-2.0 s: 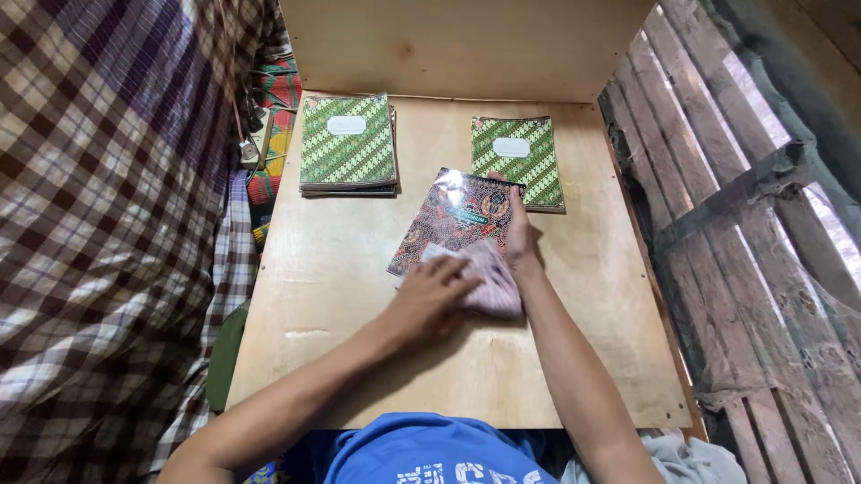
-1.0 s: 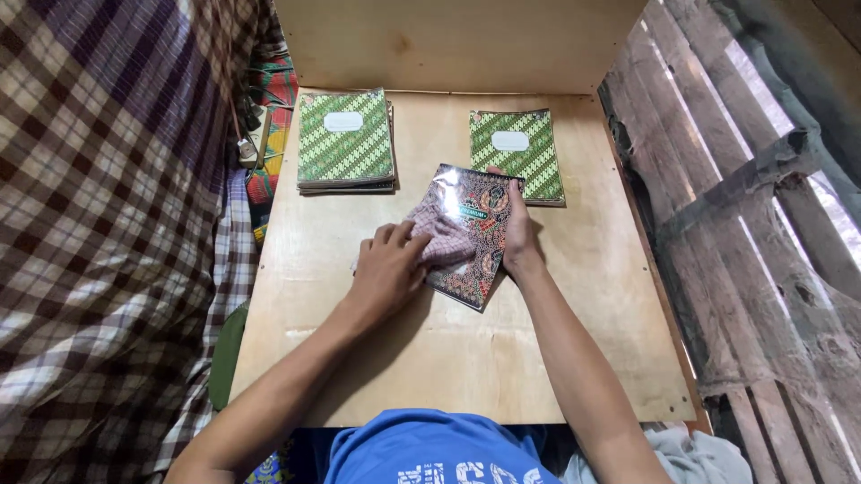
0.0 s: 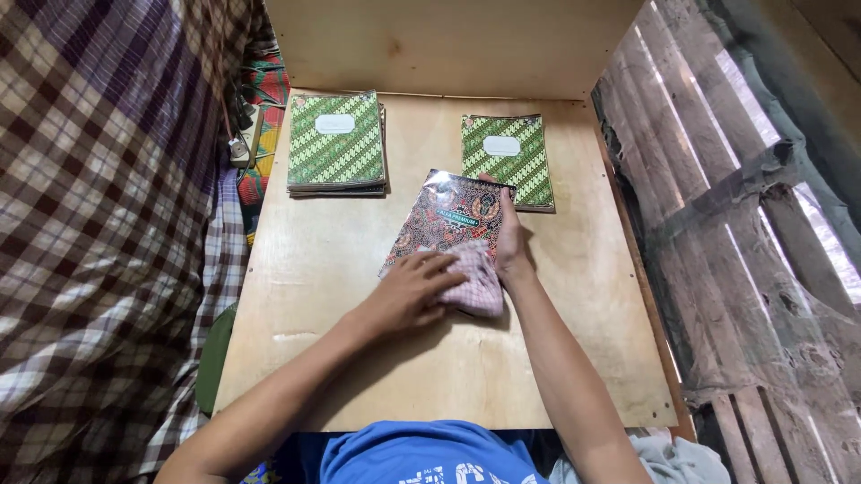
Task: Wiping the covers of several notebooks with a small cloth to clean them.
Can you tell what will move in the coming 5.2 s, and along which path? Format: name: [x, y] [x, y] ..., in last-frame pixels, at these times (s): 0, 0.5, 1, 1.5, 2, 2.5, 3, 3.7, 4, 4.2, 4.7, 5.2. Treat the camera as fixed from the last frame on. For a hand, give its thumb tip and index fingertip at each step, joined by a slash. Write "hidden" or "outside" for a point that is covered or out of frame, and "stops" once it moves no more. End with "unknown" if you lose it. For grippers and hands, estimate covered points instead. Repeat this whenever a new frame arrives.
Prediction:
dark batik-patterned notebook: [449, 235] [449, 240] [449, 239] [450, 236] [453, 241] [447, 236] [439, 235] [433, 241] [429, 245] [435, 247] [438, 244] [436, 254]
pink checkered cloth: [461, 278] [444, 257] [433, 245] [463, 268] [440, 255] [442, 261] [429, 256] [404, 238] [448, 272] [420, 250] [449, 261] [445, 268]
left hand: [444, 311]/[464, 273] [436, 291]/[446, 252] [425, 277]/[435, 240] [449, 307]/[462, 265] [436, 293]/[440, 249] [437, 300]/[440, 257] [424, 300]/[431, 254] [401, 276]/[404, 234] [435, 312]/[445, 266] [415, 291]/[422, 247] [434, 299]/[448, 256] [430, 306]/[448, 260]
right hand: [507, 188]/[479, 176] [503, 189]/[477, 177] [502, 183]/[473, 174] [502, 185]/[474, 175] [500, 182]/[469, 175] [497, 175]/[466, 173] [488, 182]/[457, 180] [478, 190]/[452, 184] [478, 191]/[448, 185] [481, 193]/[451, 189] [489, 192]/[458, 184] [486, 200]/[453, 201]

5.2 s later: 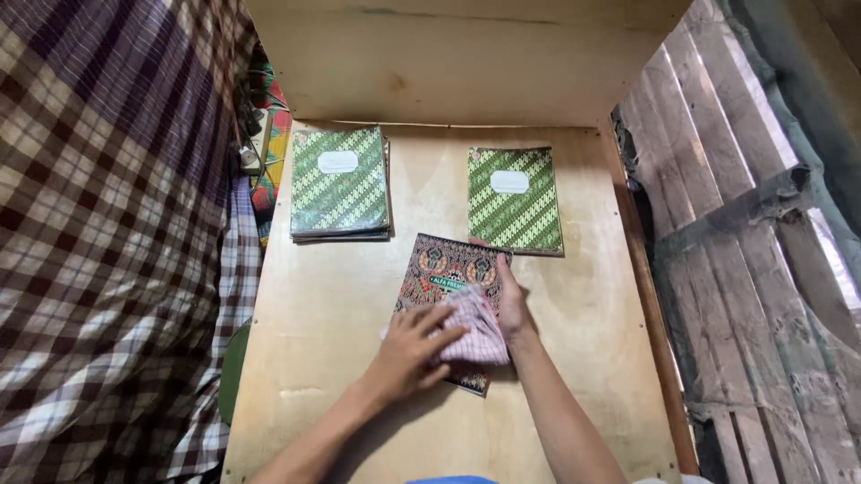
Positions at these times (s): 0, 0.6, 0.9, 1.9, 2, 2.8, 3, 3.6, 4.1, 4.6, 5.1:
pink checkered cloth: [460, 331] [473, 335] [432, 296] [427, 297] [418, 286] [469, 307] [436, 282] [439, 284] [462, 300] [475, 321] [478, 323]
left hand: [445, 367]/[463, 325] [454, 373]/[473, 333] [428, 338]/[435, 297] [423, 330]/[423, 295] [417, 322]/[415, 286] [459, 343]/[474, 303] [435, 315]/[441, 276] [435, 317]/[443, 277] [454, 333]/[469, 295] [459, 353]/[477, 314] [466, 358]/[482, 317]
right hand: [503, 256]/[469, 251] [499, 248]/[464, 241] [496, 247]/[457, 241] [502, 238]/[463, 232] [508, 236]/[470, 227] stops

